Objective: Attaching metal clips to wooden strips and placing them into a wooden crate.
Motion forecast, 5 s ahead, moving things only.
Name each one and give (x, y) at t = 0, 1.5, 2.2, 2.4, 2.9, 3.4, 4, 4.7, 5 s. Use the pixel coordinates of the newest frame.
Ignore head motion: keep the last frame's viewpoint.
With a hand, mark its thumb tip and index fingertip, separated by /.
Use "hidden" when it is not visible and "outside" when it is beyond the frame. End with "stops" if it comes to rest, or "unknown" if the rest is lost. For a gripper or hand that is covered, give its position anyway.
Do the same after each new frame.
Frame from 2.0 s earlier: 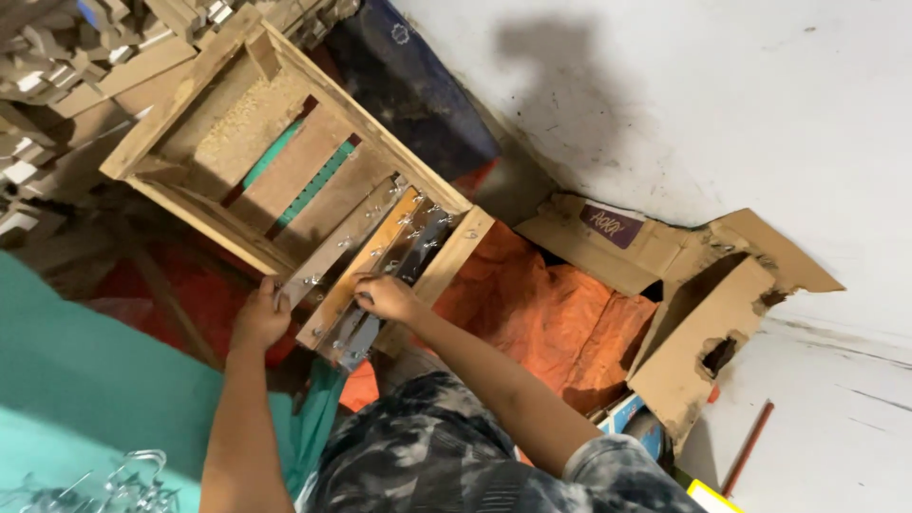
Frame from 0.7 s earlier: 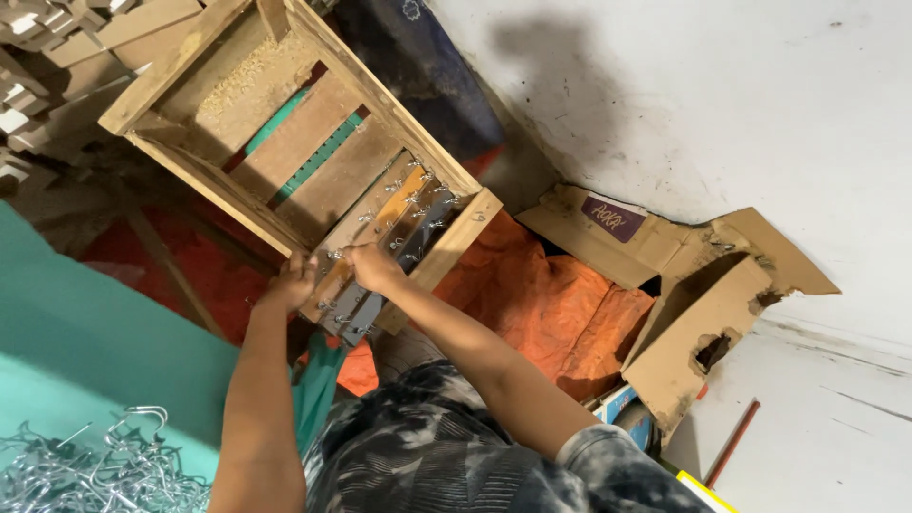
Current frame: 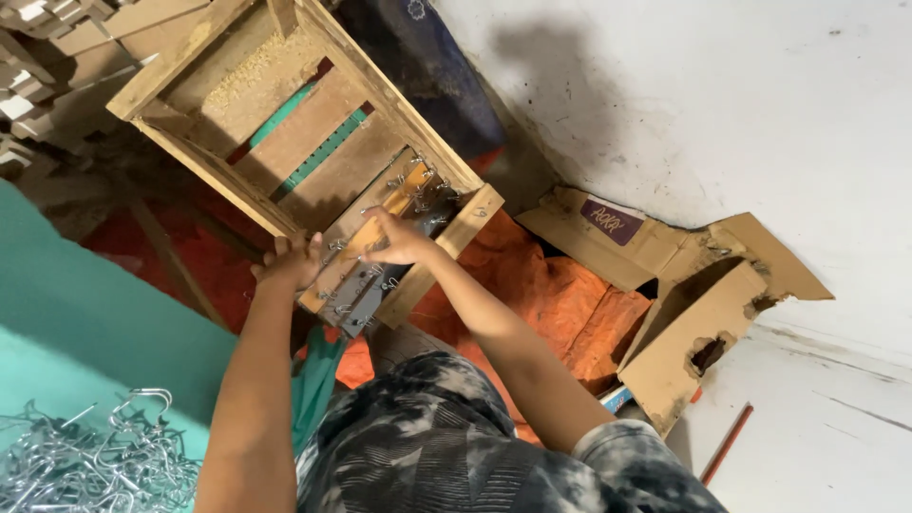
left hand: (318, 231)/(301, 232) outside outside outside outside outside outside outside outside
right hand: (361, 263)/(363, 218) outside/(125, 485) outside outside outside outside outside outside outside

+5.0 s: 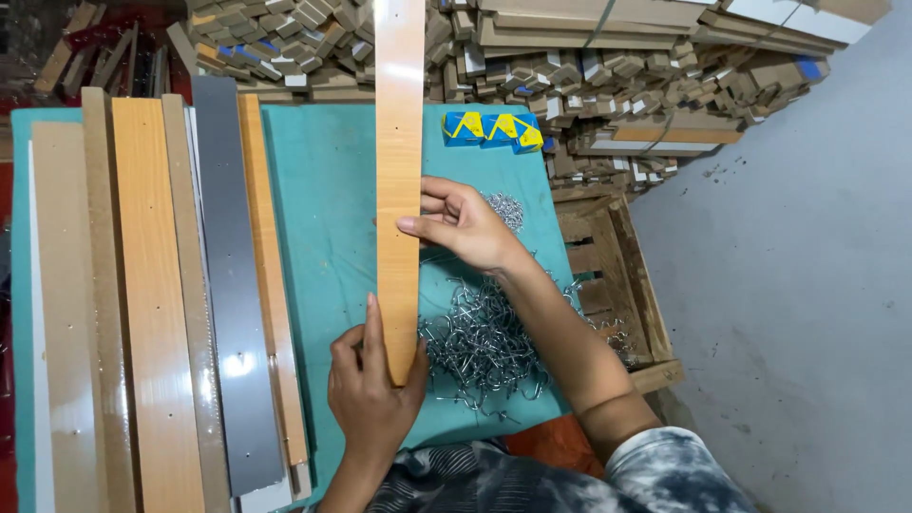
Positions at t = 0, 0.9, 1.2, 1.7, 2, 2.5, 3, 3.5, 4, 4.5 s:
light wood-grain laminated strip: (399, 207) (358, 269) (366, 269) (370, 262) (370, 268) (369, 271) stops
small metal screw eye: hidden hidden hidden hidden hidden hidden (409, 166) (377, 158) (354, 154) (354, 155)
left hand: (421, 338)/(372, 300) (358, 447)/(321, 440) (399, 366)/(368, 328) (391, 361)/(378, 313) (400, 349)/(381, 303) (409, 319)/(387, 274) stops
right hand: (402, 224)/(389, 190) (353, 266)/(341, 267) (372, 292)/(336, 285) (467, 194)/(465, 183) (470, 194)/(469, 190) (474, 196)/(467, 193) (415, 170)/(407, 161) (389, 150)/(375, 150) (363, 156)/(350, 150) (361, 155)/(351, 154)

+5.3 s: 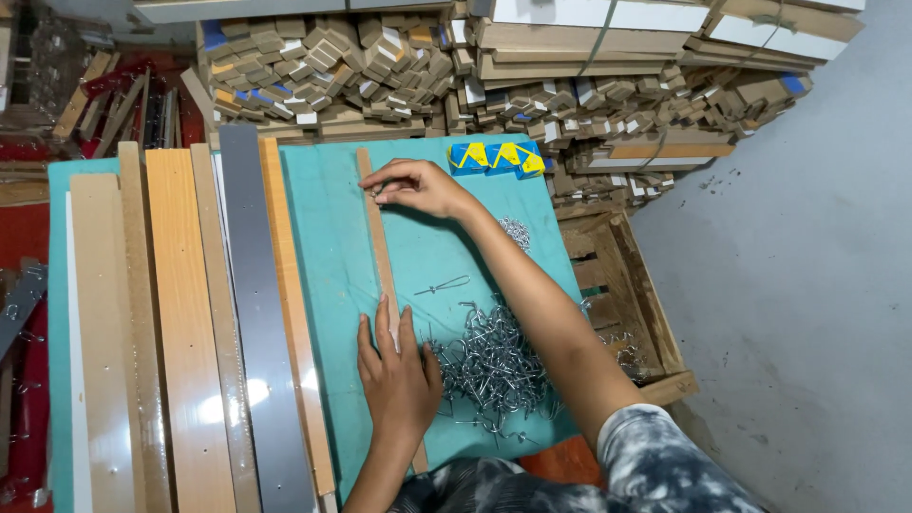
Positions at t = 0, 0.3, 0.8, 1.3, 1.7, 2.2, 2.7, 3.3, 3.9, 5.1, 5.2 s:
right hand: (378, 201)/(362, 184) (370, 198)/(367, 194) (370, 193)/(378, 198) (378, 197)/(364, 187) (369, 195)/(379, 199) (373, 200)/(378, 201) (367, 200)/(372, 194) (369, 204)/(368, 187) (367, 196)/(378, 199) (372, 207)/(353, 179) (374, 194)/(360, 182)

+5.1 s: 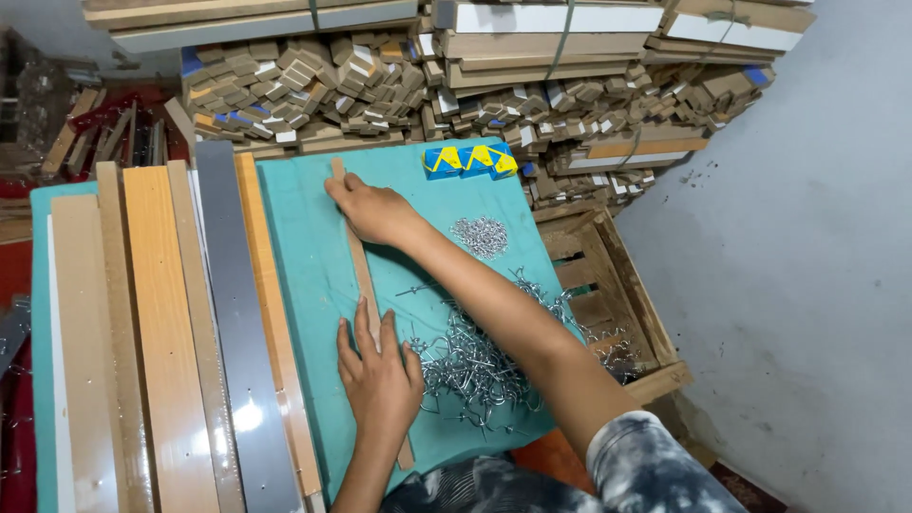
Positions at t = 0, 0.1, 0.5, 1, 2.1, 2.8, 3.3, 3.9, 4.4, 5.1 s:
light wood-grain laminated strip: (369, 308) (370, 306) (371, 305) (369, 299) (369, 297) (368, 297) (368, 299) (370, 304) (368, 308) (365, 288)
left hand: (403, 346)/(389, 312) (404, 345)/(390, 311) (406, 346)/(392, 313) (405, 344)/(393, 312) (405, 345)/(392, 313) (405, 344)/(394, 312) (406, 345)/(395, 313) (404, 345)/(393, 315) (407, 370)/(379, 324) (409, 392)/(358, 348)
right hand: (351, 213)/(331, 187) (352, 200)/(338, 189) (347, 203)/(342, 197) (356, 199)/(344, 190) (342, 208)/(358, 216) (337, 204)/(345, 212) (339, 214)/(349, 213) (338, 200)/(360, 209) (362, 211)/(368, 205) (378, 274)/(378, 269)

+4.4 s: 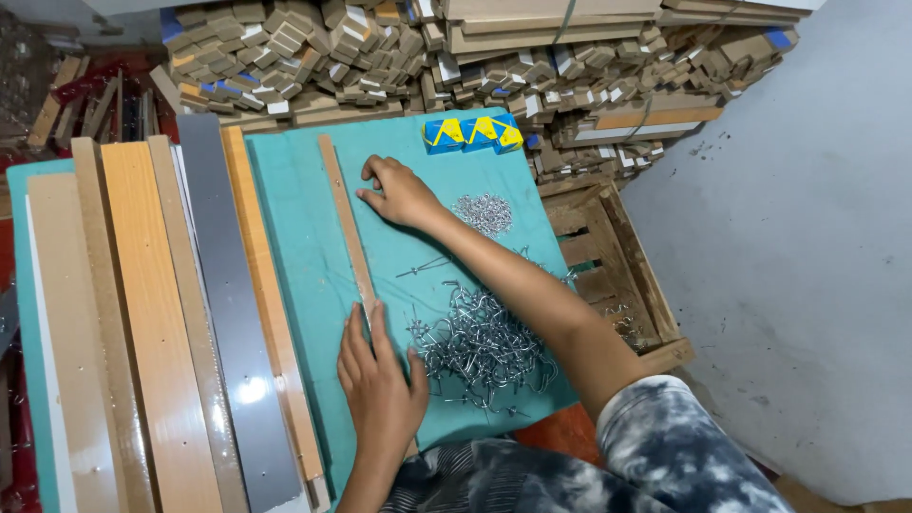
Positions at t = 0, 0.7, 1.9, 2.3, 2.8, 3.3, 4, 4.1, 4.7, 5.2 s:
light wood-grain laminated strip: (366, 291) (363, 270) (364, 273) (364, 272) (365, 271) (364, 271) (366, 277) (366, 277) (364, 271) (363, 269)
small metal screw eye: hidden (379, 256) hidden hidden (386, 370) stops
left hand: (408, 354)/(378, 307) (410, 376)/(357, 332) (405, 400)/(374, 343) (417, 406)/(374, 346) stops
right hand: (358, 187)/(364, 180) (376, 255)/(376, 248) (391, 368)/(402, 375) (392, 382)/(389, 364) (390, 371)/(391, 366) (387, 368)/(394, 365) (385, 368)/(404, 371) (384, 367)/(402, 371) (390, 371)/(395, 363) (388, 363)/(397, 362)

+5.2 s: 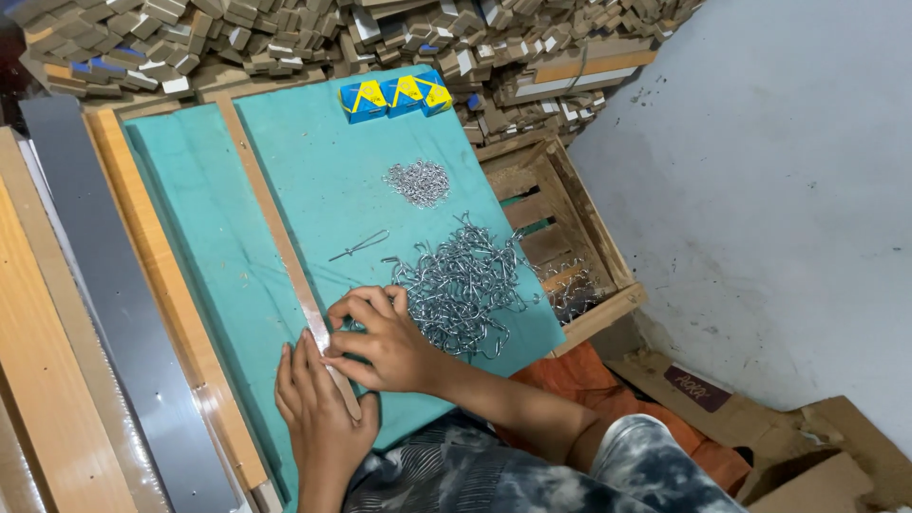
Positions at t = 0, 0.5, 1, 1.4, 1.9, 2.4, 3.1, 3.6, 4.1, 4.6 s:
right hand: (324, 356)/(336, 352) (332, 360)/(329, 353) (332, 357)/(341, 353) (327, 360)/(326, 357) (328, 358)/(340, 354) (323, 362)/(331, 345) (329, 359)/(322, 355) (315, 349)/(329, 337) (322, 360)/(317, 344) (309, 356)/(325, 340)

